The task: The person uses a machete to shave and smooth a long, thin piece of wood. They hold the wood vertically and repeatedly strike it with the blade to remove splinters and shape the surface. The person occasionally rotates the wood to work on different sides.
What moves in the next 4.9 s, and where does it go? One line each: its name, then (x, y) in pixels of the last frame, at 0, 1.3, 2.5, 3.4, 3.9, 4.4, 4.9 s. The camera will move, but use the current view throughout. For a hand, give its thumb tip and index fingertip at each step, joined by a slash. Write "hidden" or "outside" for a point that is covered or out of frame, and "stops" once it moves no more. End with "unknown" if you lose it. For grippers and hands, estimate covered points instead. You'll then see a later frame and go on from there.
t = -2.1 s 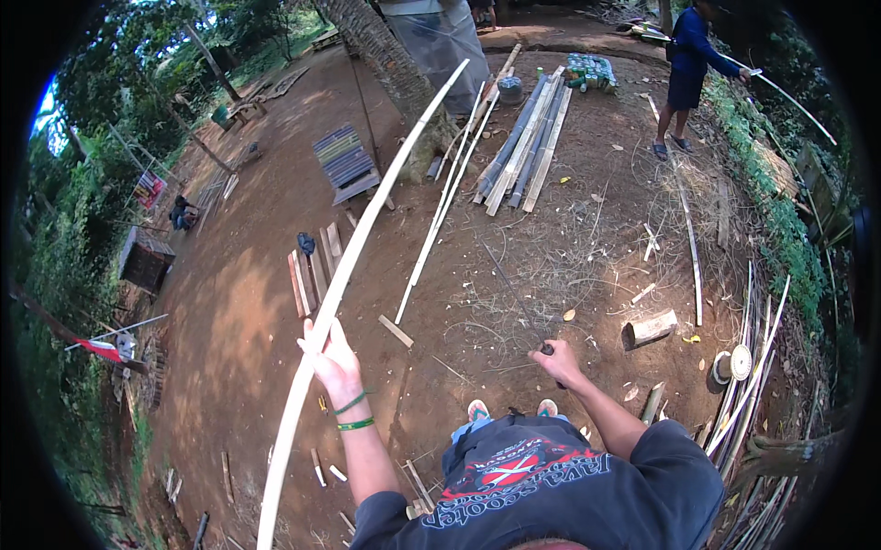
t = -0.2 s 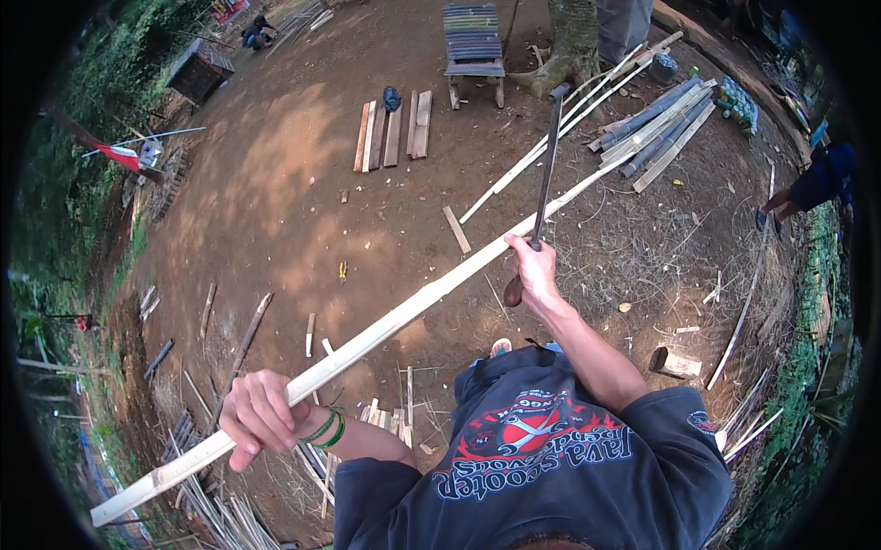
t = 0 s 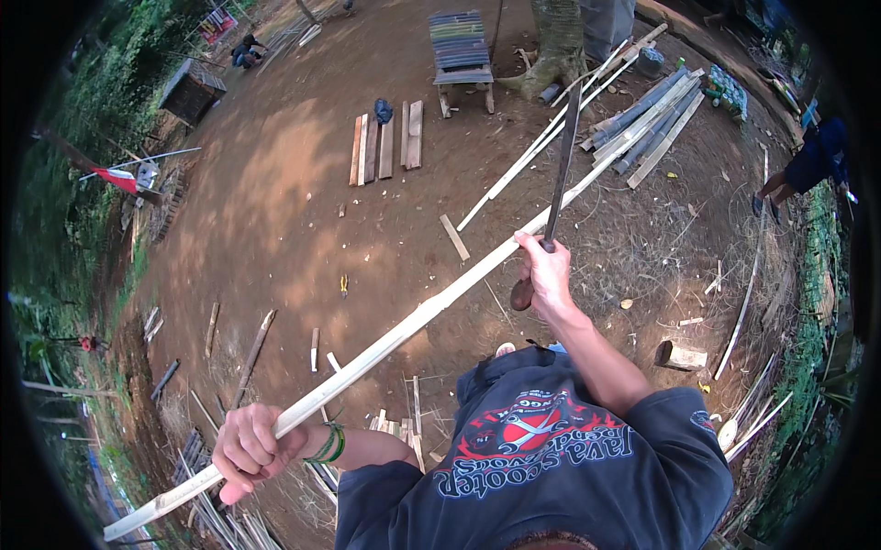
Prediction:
long thin bamboo strip: (413, 322) hidden (605, 241) (621, 243) (621, 235) (632, 238) (675, 262)
machete: (562, 179) (589, 215) (632, 228) (646, 217) (577, 266) (630, 224) (665, 224)
right hand: (521, 232)/(528, 244) (594, 292)/(596, 299) (651, 283)/(651, 286) (654, 267)/(652, 269) (626, 306)/(629, 308) (649, 278)/(651, 286) (670, 294)/(672, 301)

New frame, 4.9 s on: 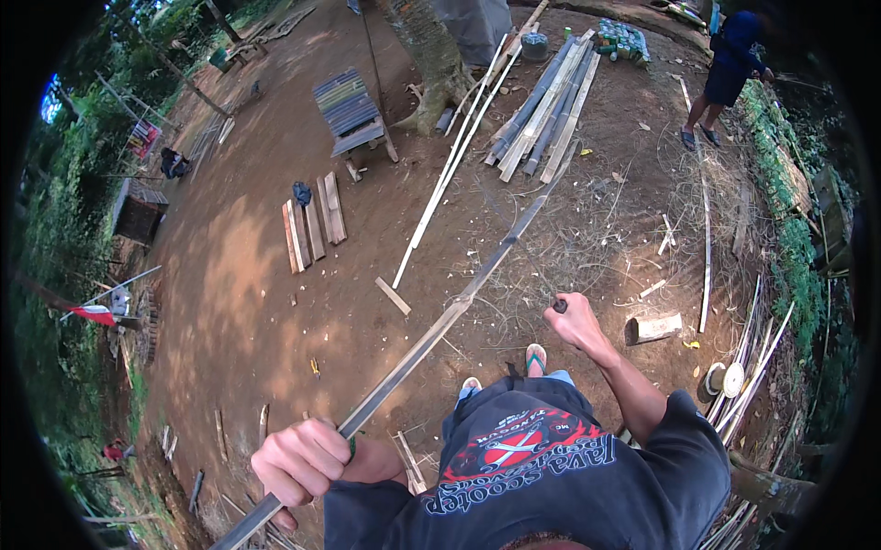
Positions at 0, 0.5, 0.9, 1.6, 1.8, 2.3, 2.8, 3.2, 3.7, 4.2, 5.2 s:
long thin bamboo strip: (420, 349) (429, 353) (399, 337) (394, 337) (401, 350) (419, 348) (367, 383) (353, 395) (380, 370) (401, 354) (440, 328)
machete: (520, 247) (534, 253) (541, 233) (452, 291) (510, 253) (485, 257) (399, 287) (389, 358) (398, 360) (413, 347) (465, 311)
left hand: (301, 522)/(297, 480) (305, 526)/(295, 482) (259, 486)/(267, 466) (242, 502)/(257, 491) (242, 510)/(256, 504) (260, 494)/(277, 478) (345, 434)/(346, 406) (345, 403)/(346, 421) (326, 390)/(347, 412) (342, 395)/(358, 413) (402, 426)/(398, 434)
right hand: (547, 318)/(555, 322) (551, 308)/(559, 313) (552, 287)/(556, 293) (496, 315)/(502, 313) (517, 296)/(523, 303) (462, 289)/(468, 295) (396, 345)/(408, 359) (455, 389)/(466, 389) (470, 382)/(479, 382) (486, 373)/(492, 373) (521, 313)/(523, 310)

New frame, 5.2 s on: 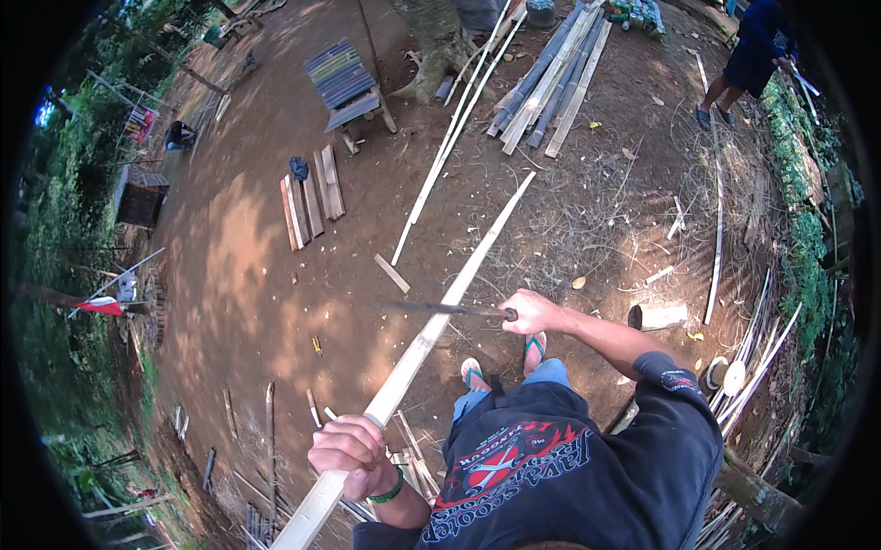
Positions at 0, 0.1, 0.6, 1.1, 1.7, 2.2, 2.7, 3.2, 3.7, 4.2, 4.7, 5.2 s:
long thin bamboo strip: (407, 367) (410, 376) (408, 353) (392, 326) (420, 353) (449, 362) (414, 345) (404, 361) (414, 344) (418, 342) (419, 350) (415, 342)
machete: (454, 309) (493, 272) (468, 346) (535, 258) (520, 261) (532, 253) (584, 265) (480, 291) (530, 248) (534, 236) (512, 270) (536, 252)
left hand: (364, 474)/(365, 472) (372, 477)/(371, 474) (338, 465)/(358, 444) (265, 390)/(319, 405) (335, 452)/(359, 435) (392, 495)/(387, 458) (297, 442)/(336, 445) (231, 499)/(288, 499) (226, 494)/(280, 496) (209, 498)/(266, 508) (127, 542)/outside (92, 488)/(120, 479)
right hand: (514, 314)/(516, 309) (535, 294)/(540, 291) (515, 358)/(518, 352) (538, 310)/(549, 322) (549, 313)/(555, 314) (562, 290)/(567, 290) (582, 290)/(586, 290) (515, 326)/(520, 324) (545, 284)/(550, 284) (554, 272)/(559, 273) (533, 294)/(536, 294) (546, 278)/(549, 280)

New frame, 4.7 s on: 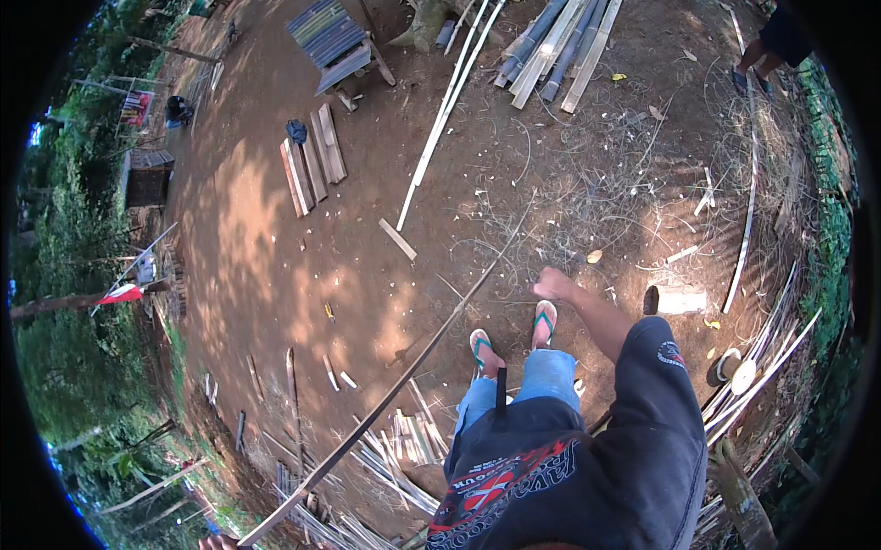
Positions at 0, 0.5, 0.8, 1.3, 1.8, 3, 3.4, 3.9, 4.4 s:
long thin bamboo strip: (396, 389) (402, 362) (395, 373) (355, 377) (294, 410) (313, 428) (362, 430) (364, 374) (331, 318)
machete: (512, 264) (542, 238) (492, 268) (488, 253) (383, 318) (442, 308) (480, 273) (505, 260) (499, 245)
left hand: outside outside/(174, 543) (159, 544)/(167, 531) (152, 524)/(166, 513) (180, 539)/(194, 520) outside/(217, 549) outside outside unknown
right hand: (535, 293)/(539, 291) (551, 270)/(556, 270) (541, 277)/(544, 274) (502, 293)/(510, 296) (420, 382)/(430, 383) (465, 354)/(473, 354) (516, 325)/(522, 323) (526, 303)/(532, 306) (511, 275)/(516, 278)

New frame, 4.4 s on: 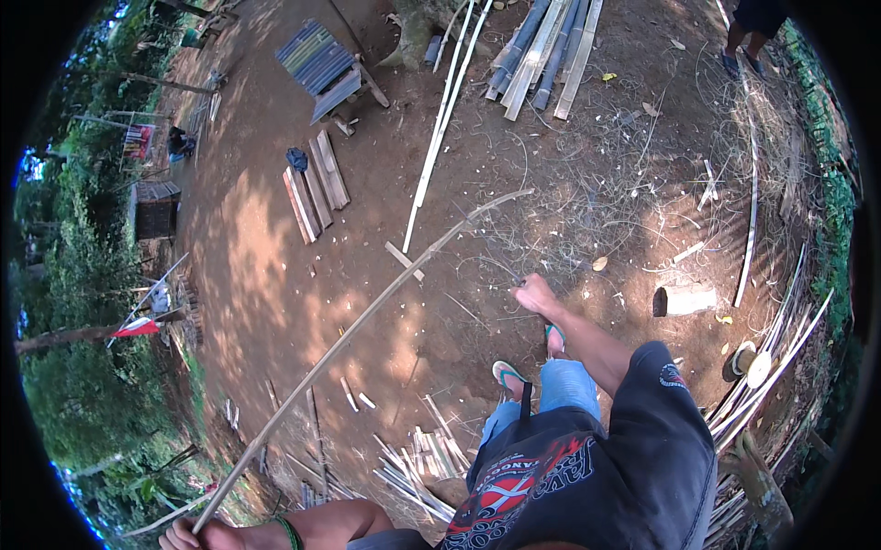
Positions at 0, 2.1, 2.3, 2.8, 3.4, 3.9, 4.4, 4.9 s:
long thin bamboo strip: (330, 356) hidden (368, 328) (368, 368) (416, 329) (374, 388) (366, 358) (361, 321)
machete: (498, 264) (471, 257) (531, 241) (463, 246) (398, 276) (337, 354) (334, 390) (334, 207)
right hand: (512, 294)/(517, 296) (507, 282)/(513, 281) (532, 268)/(538, 272) (442, 269)/(447, 279) (398, 349)/(409, 349) (375, 409)/(394, 404) (396, 411)/(412, 410) (454, 209)/(473, 193)

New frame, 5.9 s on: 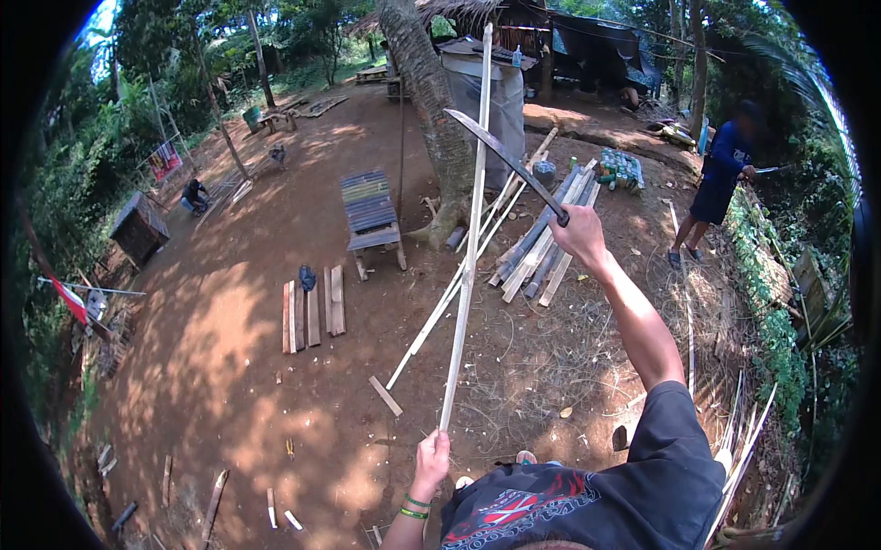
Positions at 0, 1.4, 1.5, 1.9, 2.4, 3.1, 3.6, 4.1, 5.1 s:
long thin bamboo strip: (457, 351) (486, 341) (493, 331) (473, 333) (471, 358) (458, 362) (461, 380) (475, 376) (511, 336)
machete: (513, 164) (491, 303) (545, 132) (606, 138) (523, 297) (444, 412) (470, 310) (489, 271) (548, 206)
left hand: (443, 433)/(445, 448) (474, 441)/(473, 460) (480, 448)/(480, 468) (461, 446)/(465, 455) (451, 427)/(473, 432) (455, 427)/(458, 426) (455, 436)/(460, 451) (464, 450)/(470, 466) (481, 459)/(479, 469)
right hand: (546, 228)/(553, 232) (561, 270)/(564, 262) (602, 185)/(607, 184) (604, 202)/(608, 211) (552, 340)/(564, 344) (508, 411)/(514, 404) (523, 333)/(530, 332) (541, 311)/(546, 313) (544, 261)/(538, 269)

